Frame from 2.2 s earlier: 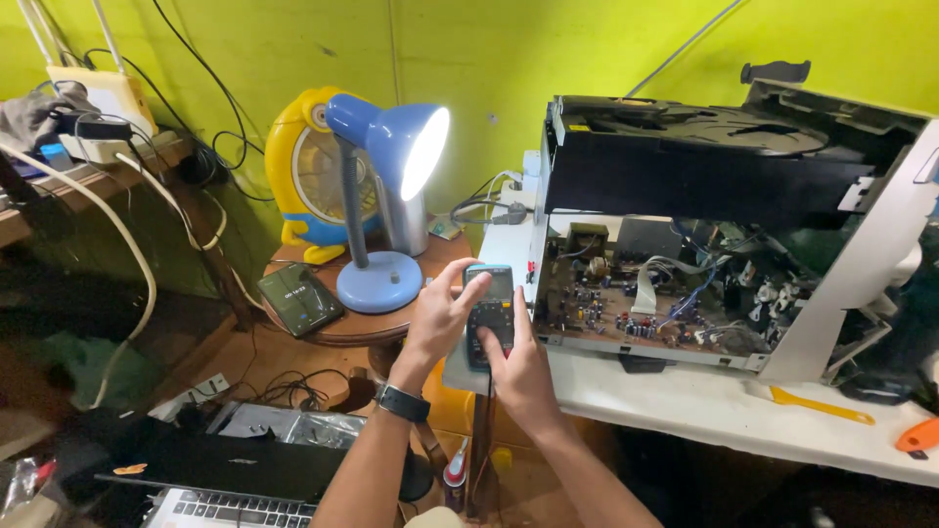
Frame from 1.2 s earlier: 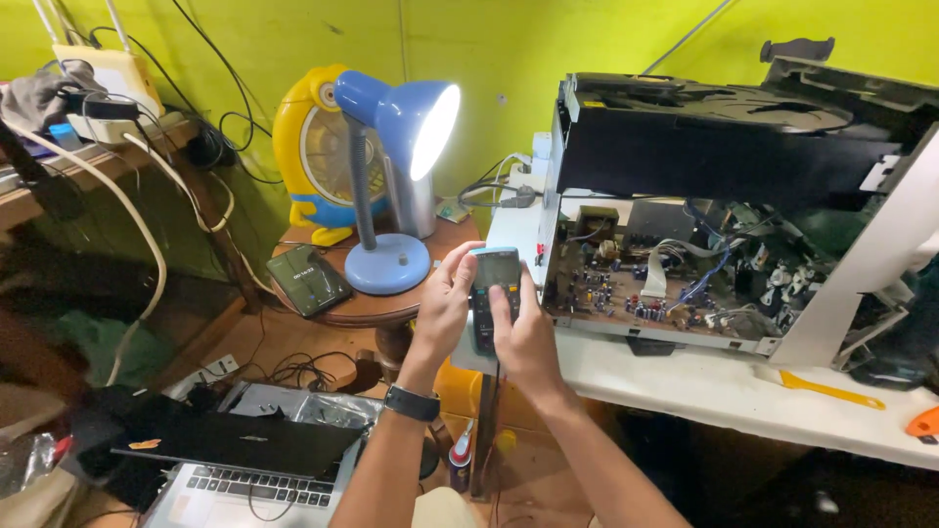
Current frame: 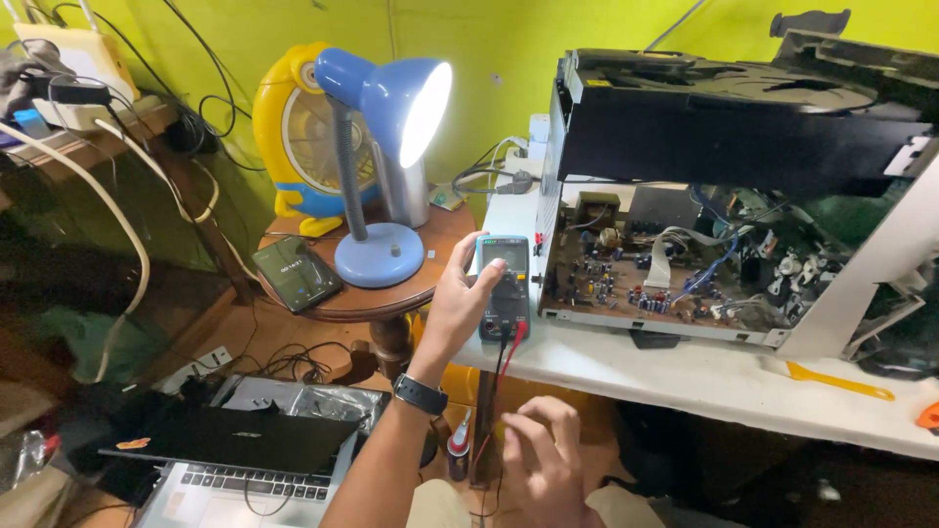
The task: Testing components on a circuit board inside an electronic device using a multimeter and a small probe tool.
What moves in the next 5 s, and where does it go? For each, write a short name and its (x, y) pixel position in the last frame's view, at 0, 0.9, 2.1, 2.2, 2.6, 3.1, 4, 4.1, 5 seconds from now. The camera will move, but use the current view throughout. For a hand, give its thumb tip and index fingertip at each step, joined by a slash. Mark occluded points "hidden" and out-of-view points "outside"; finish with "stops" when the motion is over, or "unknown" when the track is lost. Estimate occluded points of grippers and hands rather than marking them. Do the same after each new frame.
red test probe with lead: hidden (483, 525) (596, 495) (590, 437) (654, 347) (676, 310) (702, 320) (705, 321) (515, 279)
black test probe with lead: hidden (496, 484) (575, 514) (580, 514) (605, 339) (657, 309) (643, 300) (645, 308) (636, 335)
left hand: (498, 267)/(486, 233) (416, 376)/(418, 364) (482, 475)/(465, 516) (514, 432)/(507, 488) (610, 348)/(657, 361) (667, 330)/(670, 339) (624, 323)/(663, 286) (625, 323)/(667, 287) (637, 315)/(647, 295)
right hand: (507, 437)/(506, 420) (491, 481)/(488, 482) (607, 486)/(598, 476) (610, 472)/(610, 464) (628, 505)/(637, 488) (716, 410)/(715, 386) (714, 324)/(697, 292) (707, 323)/(693, 291) (497, 309)/(514, 302)

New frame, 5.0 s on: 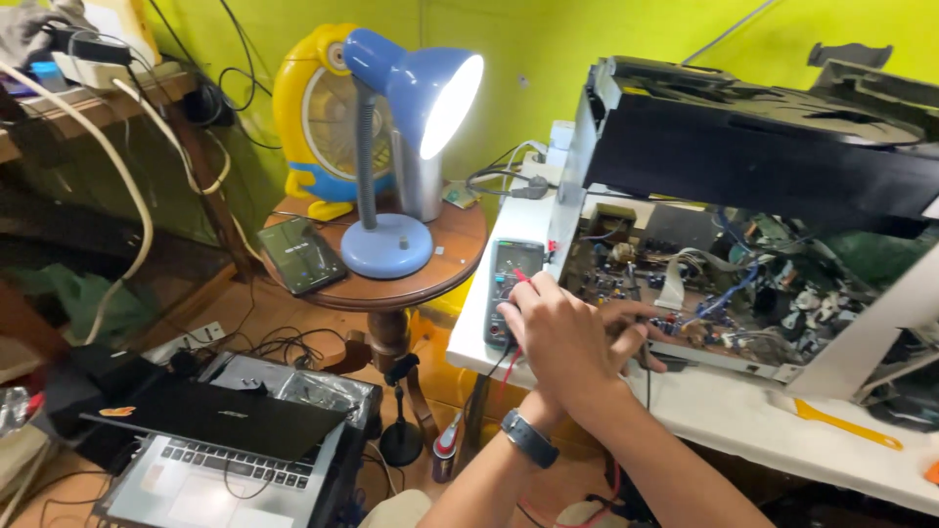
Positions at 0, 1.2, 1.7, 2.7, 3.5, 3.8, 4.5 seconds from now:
black test probe with lead: (641, 349) (639, 307) stops
right hand: (504, 309)/(522, 304) (500, 319)/(525, 302) (477, 332)/(511, 292) (515, 300)/(528, 308) (479, 330)/(524, 290) stops

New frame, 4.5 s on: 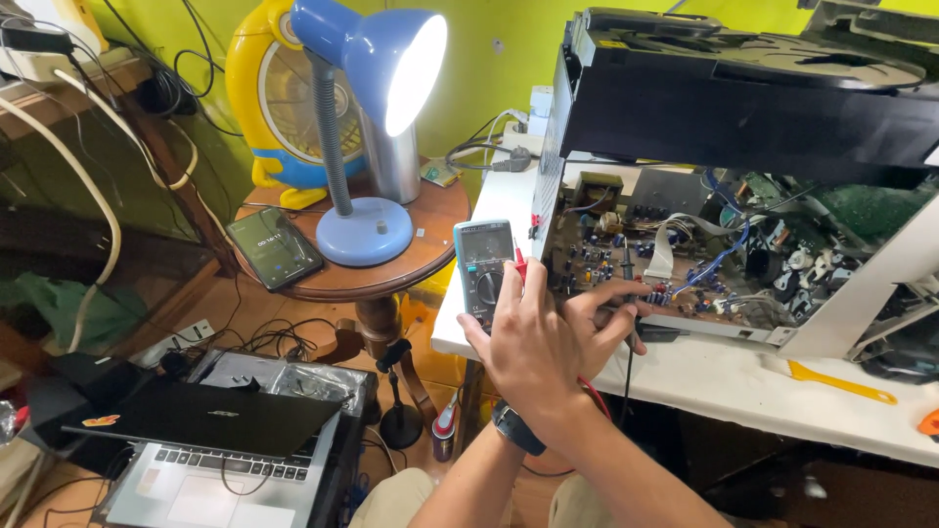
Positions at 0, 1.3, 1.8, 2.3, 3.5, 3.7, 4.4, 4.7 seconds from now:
teal digital multimeter: (486, 274) (503, 282) stops
red test probe with lead: (521, 265) (748, 307) (684, 315) (642, 294) stops
black test probe with lead: (628, 274) (615, 287) (645, 292) (612, 283) (601, 280) (602, 280) (605, 283) (608, 284)
left hand: (629, 309)/(651, 293) (610, 313)/(633, 274) (609, 325)/(652, 272) (495, 270)/(471, 231) (493, 274)/(472, 226) (495, 278)/(474, 225) (492, 283)/(473, 229) (495, 290)/(482, 236)
right hand: (468, 317)/(512, 266) (734, 304)/(720, 269) (636, 323)/(652, 297) (611, 305)/(619, 273) (607, 304)/(606, 273) (606, 304)/(605, 273) (611, 307)/(606, 274) (609, 315)/(607, 275)

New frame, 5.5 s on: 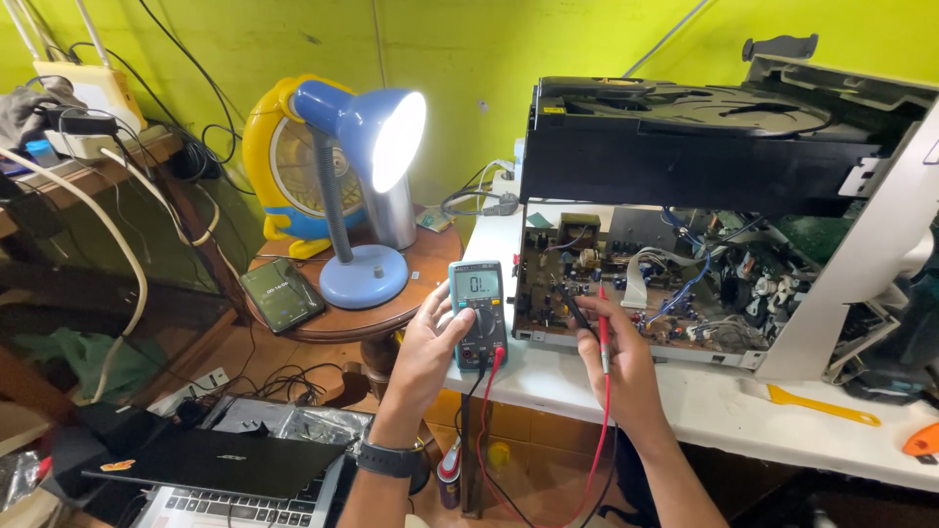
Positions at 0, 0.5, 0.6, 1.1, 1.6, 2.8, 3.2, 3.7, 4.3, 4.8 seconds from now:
red test probe with lead: (603, 323) (604, 319) (605, 322) (670, 387) (702, 342) (611, 294) (608, 292) (607, 294) (608, 297) (639, 292)
black test probe with lead: (577, 311) (575, 306) (575, 307) (635, 356) (544, 331) (549, 340) (551, 340) (554, 340) (554, 341) (546, 339)
left hand: (473, 311)/(452, 272) (479, 311)/(460, 273) (477, 310)/(456, 276) (634, 398)/(652, 371) (559, 331)/(560, 317) (565, 342)/(566, 326) stops
right hand: (579, 331)/(575, 300) (578, 329)/(578, 298) (578, 329)/(578, 301) (637, 400)/(641, 357) (736, 345)/(679, 330) (600, 293)/(603, 292) (595, 295)/(600, 298) (588, 301)/(594, 305) (590, 304)/(596, 309) (626, 290)/(623, 285)

